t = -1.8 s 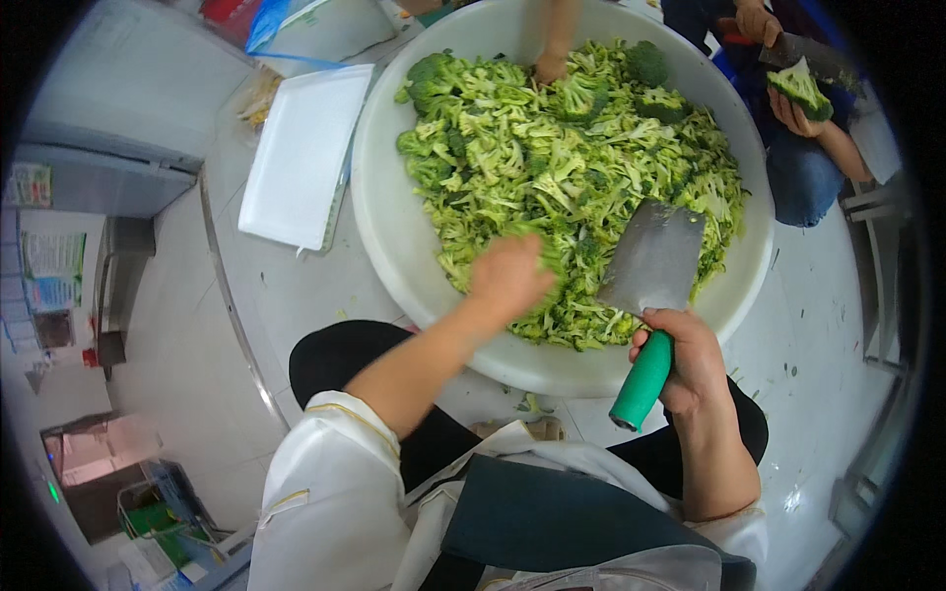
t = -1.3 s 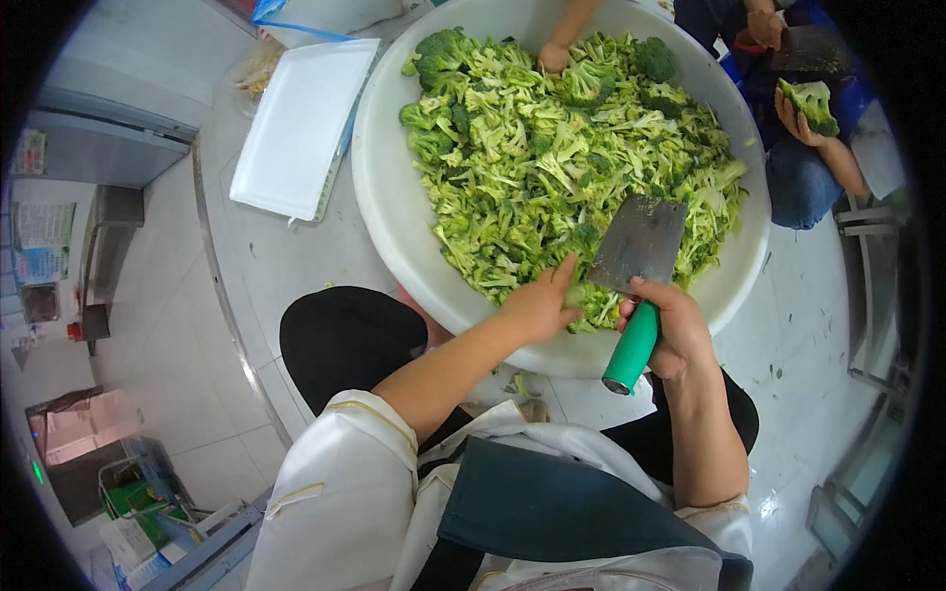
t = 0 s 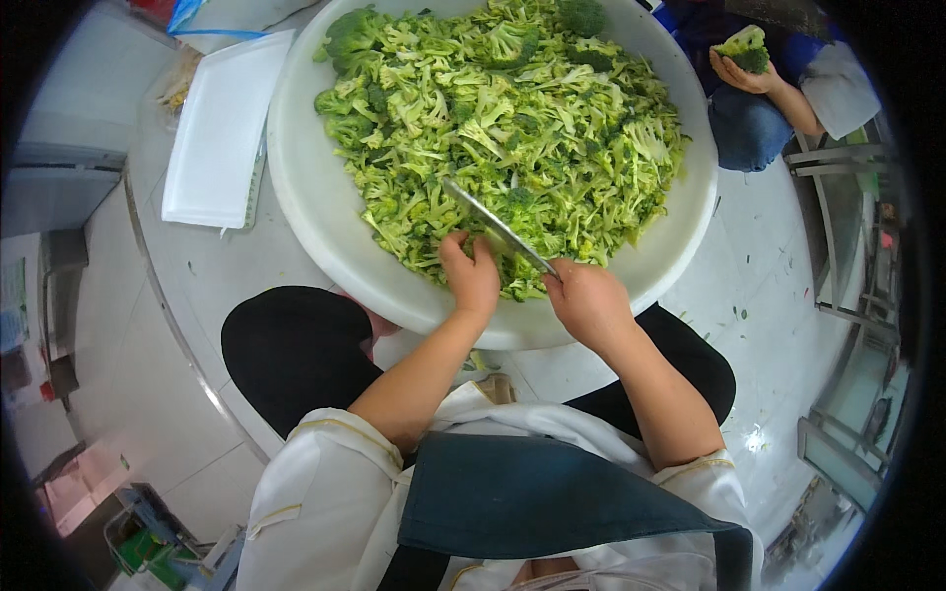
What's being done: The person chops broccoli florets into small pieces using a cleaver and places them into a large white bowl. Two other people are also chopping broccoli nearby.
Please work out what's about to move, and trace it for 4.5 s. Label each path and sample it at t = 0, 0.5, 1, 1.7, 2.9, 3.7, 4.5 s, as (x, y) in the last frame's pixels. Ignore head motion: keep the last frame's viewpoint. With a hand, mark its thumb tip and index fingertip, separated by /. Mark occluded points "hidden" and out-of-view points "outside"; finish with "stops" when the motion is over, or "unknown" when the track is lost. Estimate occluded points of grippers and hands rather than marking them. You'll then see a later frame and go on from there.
cleaver with green handle: (503, 230) (487, 235) (482, 240) (516, 177) (548, 61) (454, 243) (406, 303)
broccoli chunk with thick stalk: (495, 257) (494, 258) (502, 260) (524, 210) (503, 157) (434, 100) (429, 134)
left hand: (479, 238)/(471, 234) (488, 257)/(476, 254) (503, 264)/(487, 256) (502, 287)/(481, 285) (453, 120)/(476, 104) (403, 96)/(428, 101) (398, 93)/(401, 110)
right hand: (548, 279)/(556, 281) (542, 268)/(546, 267) (541, 274)/(541, 273) (559, 231)/(562, 234) (576, 182)/(573, 172) (565, 214)/(562, 171) (551, 257)/(533, 210)

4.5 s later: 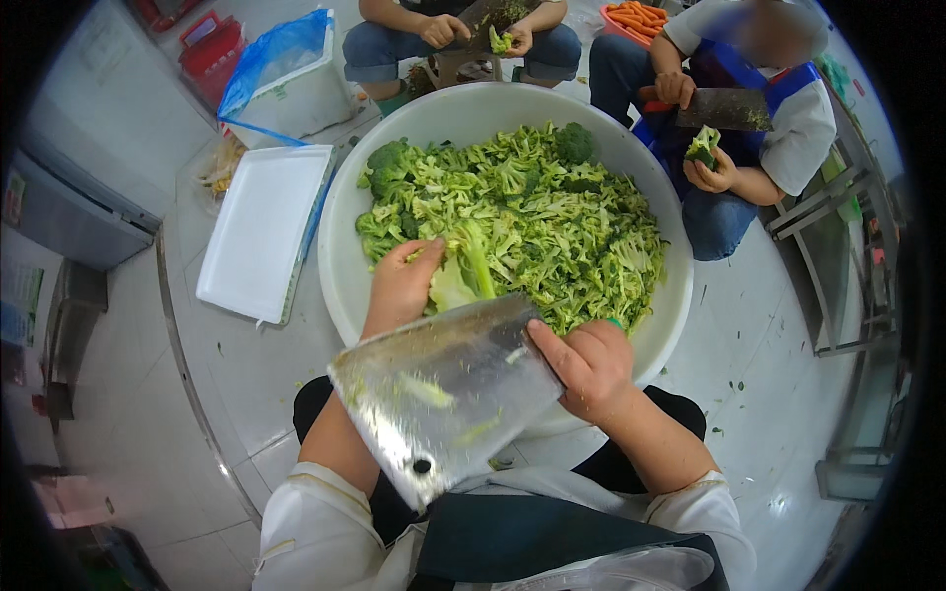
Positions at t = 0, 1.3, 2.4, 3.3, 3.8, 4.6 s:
cleaver with green handle: (448, 392) (515, 276) (460, 393) (477, 368) (496, 301) (485, 336)
broccoli chunk with thick stalk: (461, 269) (468, 287) (468, 273) (454, 262) (456, 293) (459, 271)
right hand: (551, 357)/(537, 325) (582, 321)/(569, 291) (545, 360)/(536, 332) (541, 360)/(533, 328) (561, 346)/(545, 312) (562, 345)/(552, 315)

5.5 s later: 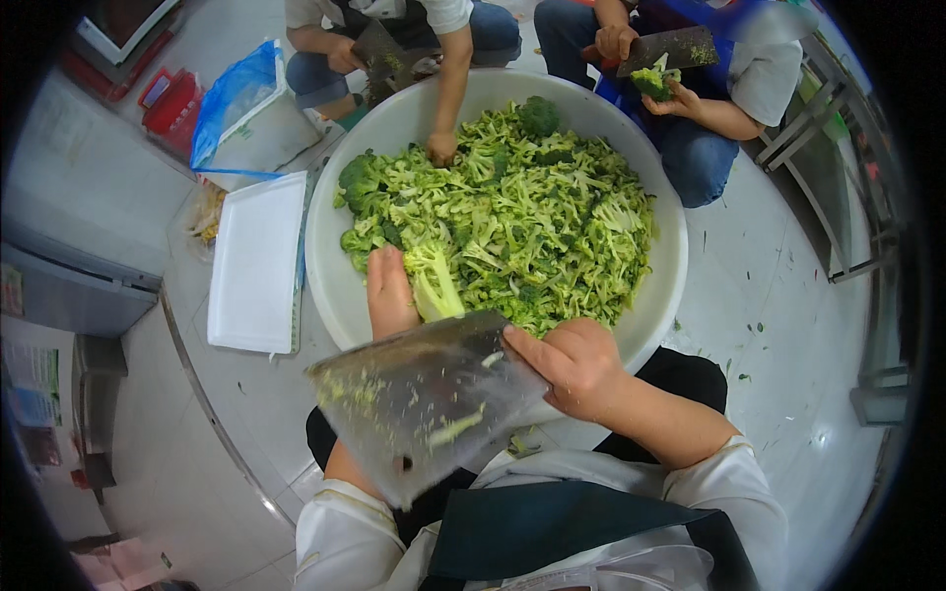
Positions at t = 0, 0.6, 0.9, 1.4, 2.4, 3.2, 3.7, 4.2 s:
cleaver with green handle: (432, 399) (466, 336) (466, 367) (519, 268) (492, 329) (444, 392) (497, 324) (509, 291)
broccoli chunk with thick stalk: (433, 284) (437, 272) (440, 283) (452, 284) (433, 265) (451, 286) (441, 268) (444, 300)
left hand: (386, 248)/(405, 255) (400, 250)/(428, 250) (389, 249)/(419, 257) (416, 243)/(442, 246) (395, 249)/(428, 246) (406, 256)/(436, 259) (400, 257)/(427, 252) (397, 253)/(426, 249)
right hand: (537, 356)/(510, 329) (548, 335)/(526, 309) (543, 351)/(525, 329) (556, 320)/(564, 326) (559, 342)/(544, 316) (527, 362)/(511, 337) (563, 342)/(544, 319) (570, 321)/(557, 299)

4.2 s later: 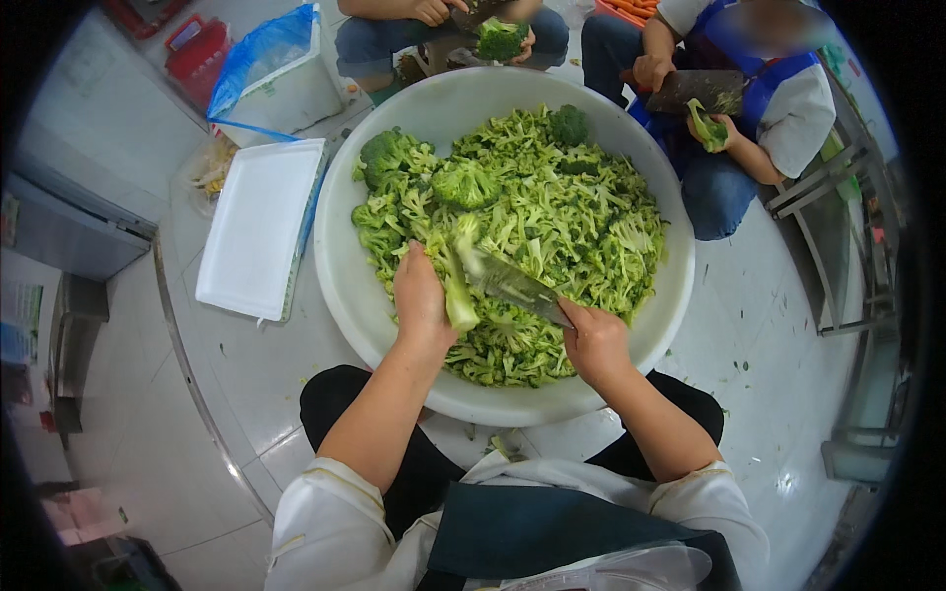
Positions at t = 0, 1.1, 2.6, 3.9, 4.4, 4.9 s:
cleaver with green handle: (517, 288) (458, 361) (491, 268) (603, 259) (602, 241) (562, 207)
broccoli chunk with thick stalk: (455, 288) (447, 265) (439, 279) hidden hidden hidden
left hand: (416, 233)/(444, 233) (413, 233)/(450, 249) (379, 236)/(416, 248) (528, 336)/(539, 318) (456, 350)/(456, 326) (443, 256)/(454, 240)
right hand: (573, 327)/(564, 303) (539, 360)/(523, 334) (496, 349)/(499, 353) (601, 269)/(604, 282) (592, 272)/(593, 277) (569, 285)/(572, 289)

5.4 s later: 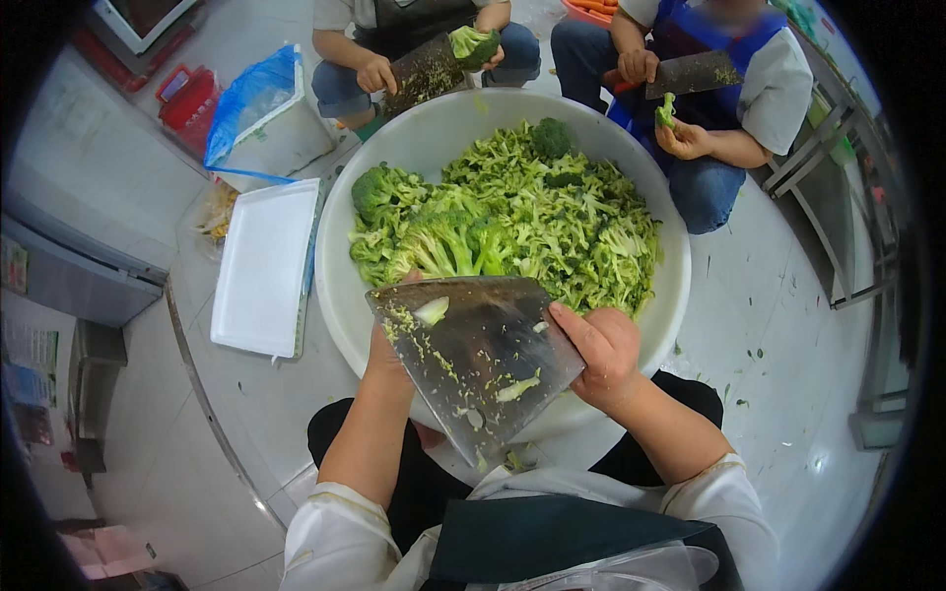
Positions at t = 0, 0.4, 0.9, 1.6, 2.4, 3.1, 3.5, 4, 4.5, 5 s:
cleaver with green handle: (477, 355) (535, 236) (523, 369) (521, 364) (511, 354) (557, 238) (440, 350) (465, 338) (485, 339) (467, 353)
large broccoli half head: (443, 248) (442, 271) (429, 263) (450, 258) (388, 233) (381, 234) (427, 234) (439, 249) (432, 257) (432, 263)
left hand: (412, 280)/(428, 264) (421, 280)/(392, 249) (412, 266)/(381, 237) (437, 259)/(407, 227) (351, 230)/(365, 223) (338, 236)/(356, 222) (374, 248)/(399, 235) (413, 272)/(449, 261) (392, 277)/(414, 265) (399, 278)/(422, 265)
right hand: (557, 333)/(557, 312) (558, 311)/(564, 306) (549, 396)/(550, 388) (495, 440)/(496, 435) (556, 373)/(549, 356) (578, 322)/(570, 315) (533, 332)/(526, 304) (542, 336)/(532, 295) (559, 336)/(546, 303) (555, 345)/(541, 306)

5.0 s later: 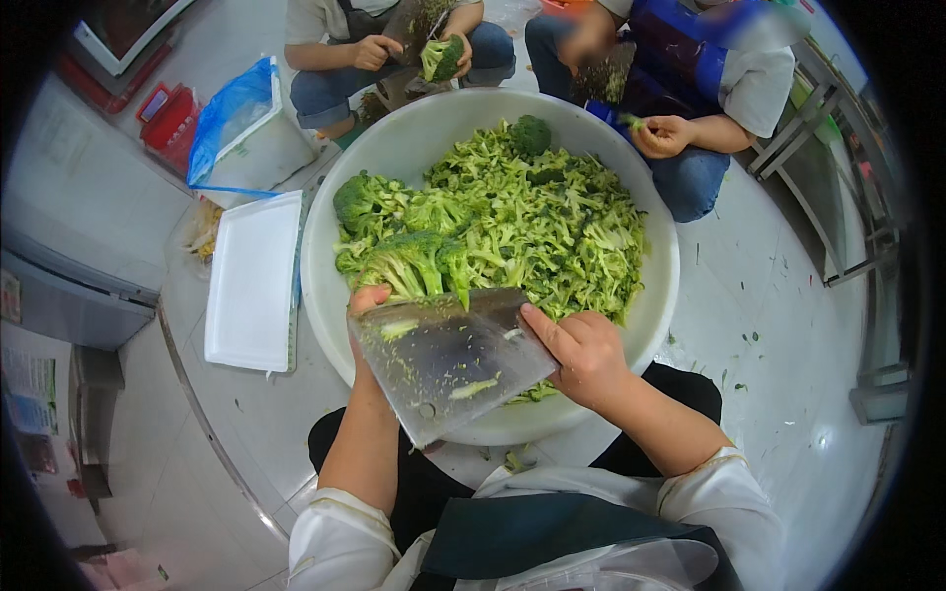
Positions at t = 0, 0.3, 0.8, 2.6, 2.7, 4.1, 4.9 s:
cleaver with green handle: (455, 359) (510, 278) (474, 325) (527, 268) (526, 267) (484, 340) (440, 431)
large broccoli half head: (414, 272) (407, 287) (397, 278) (393, 293) (392, 288) (433, 272) (421, 293)
left hand: (381, 289)/(404, 274) (364, 284)/(383, 269) (366, 287)/(389, 264) (352, 286)/(373, 257) (351, 285)/(370, 256) (390, 271)/(431, 273) (368, 271)/(396, 271)
right hand: (543, 346)/(525, 309) (565, 332)/(551, 296) (560, 342)/(540, 303) (561, 325)/(553, 306) (561, 326)/(554, 306) (554, 345)/(540, 317) (534, 376)/(510, 349)

